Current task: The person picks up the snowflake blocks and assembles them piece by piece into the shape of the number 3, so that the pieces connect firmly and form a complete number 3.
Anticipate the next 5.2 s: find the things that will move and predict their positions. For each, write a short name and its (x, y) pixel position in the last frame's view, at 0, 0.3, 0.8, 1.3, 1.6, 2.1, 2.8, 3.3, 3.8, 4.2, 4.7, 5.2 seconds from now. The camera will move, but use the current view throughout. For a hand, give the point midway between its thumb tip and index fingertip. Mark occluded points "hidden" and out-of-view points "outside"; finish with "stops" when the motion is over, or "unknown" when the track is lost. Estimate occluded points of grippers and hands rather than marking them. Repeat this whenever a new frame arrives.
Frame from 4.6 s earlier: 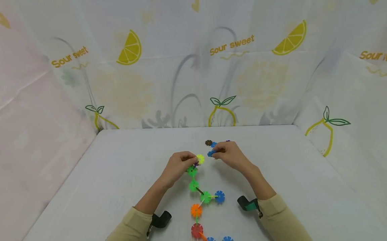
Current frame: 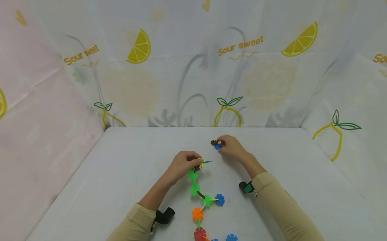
light blue snowflake block: (218, 147) (218, 148) (220, 151) (217, 156) (215, 160) (216, 160) (215, 158) (213, 157) (213, 157) (210, 160) (207, 161) (202, 157)
right hand: (214, 147) (215, 149) (218, 151) (215, 156) (212, 159) (213, 159) (211, 158) (210, 157) (211, 156) (208, 158) (206, 158) (218, 151)

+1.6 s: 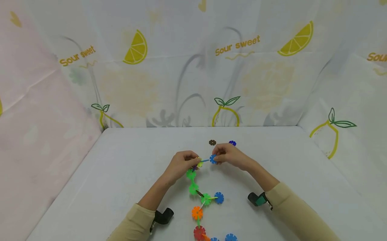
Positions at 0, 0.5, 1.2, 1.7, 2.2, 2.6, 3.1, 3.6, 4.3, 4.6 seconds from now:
multicolored snowflake block chain: (206, 199) (207, 198) (207, 198) (207, 198) (209, 200) (212, 203) (210, 204) (207, 198) (201, 190) (200, 190)
light blue snowflake block: (213, 159) (214, 160) (213, 158) (211, 157) (211, 157) (208, 160) (205, 160) (200, 157) (193, 152) (194, 153)
left hand: (197, 161) (198, 160) (199, 159) (198, 159) (199, 161) (200, 161) (199, 161) (194, 158) (187, 152) (188, 153)
right hand: (210, 159) (211, 159) (209, 157) (208, 157) (209, 156) (206, 157) (204, 157) (216, 150) (229, 144) (229, 143)

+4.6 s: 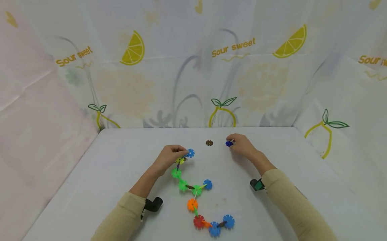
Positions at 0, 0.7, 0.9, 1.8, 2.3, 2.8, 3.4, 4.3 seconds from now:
light blue snowflake block: (190, 153) (191, 153) (191, 152) (193, 150) (196, 149) (196, 148) (198, 146) (198, 145)
dark blue snowflake block: (229, 143) (229, 147) (229, 148) (223, 147) (212, 148) (205, 151) (205, 148) (205, 146)
left hand: (185, 153) (185, 153) (186, 152) (187, 151) (190, 149) (191, 148) (192, 147) (193, 145)
right hand: (226, 144) (226, 145) (227, 148) (220, 150) (209, 152) (202, 155) (201, 153) (202, 149)

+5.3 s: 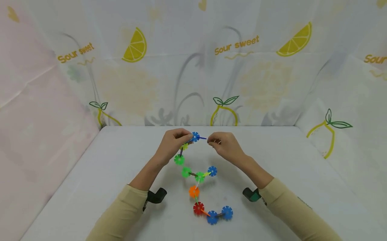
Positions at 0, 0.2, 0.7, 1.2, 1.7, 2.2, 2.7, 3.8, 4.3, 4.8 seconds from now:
brown snowflake block: (210, 141) (210, 141) (211, 141) (212, 146) (212, 150) (210, 144) (210, 142) stops
right hand: (205, 143) (208, 143) (208, 142) (208, 148) (210, 152) (206, 146) (208, 145) (208, 146) (209, 143) (207, 141)

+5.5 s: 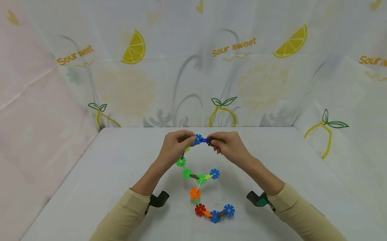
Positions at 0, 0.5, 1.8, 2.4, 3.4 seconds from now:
multicolored snowflake block chain: (201, 179) (203, 176) (198, 169) (200, 160) (217, 157)
light blue snowflake block: (198, 139) (198, 136) (189, 130) (188, 126) (210, 138)
dark blue snowflake block: (206, 141) (205, 137) (195, 130) (193, 126) (204, 145)
brown snowflake block: (211, 141) (212, 137) (201, 130) (197, 128) (201, 150)
left hand: (192, 138) (193, 135) (183, 129) (184, 121) (201, 141)
right hand: (206, 142) (205, 138) (185, 171) (192, 163) (211, 150)

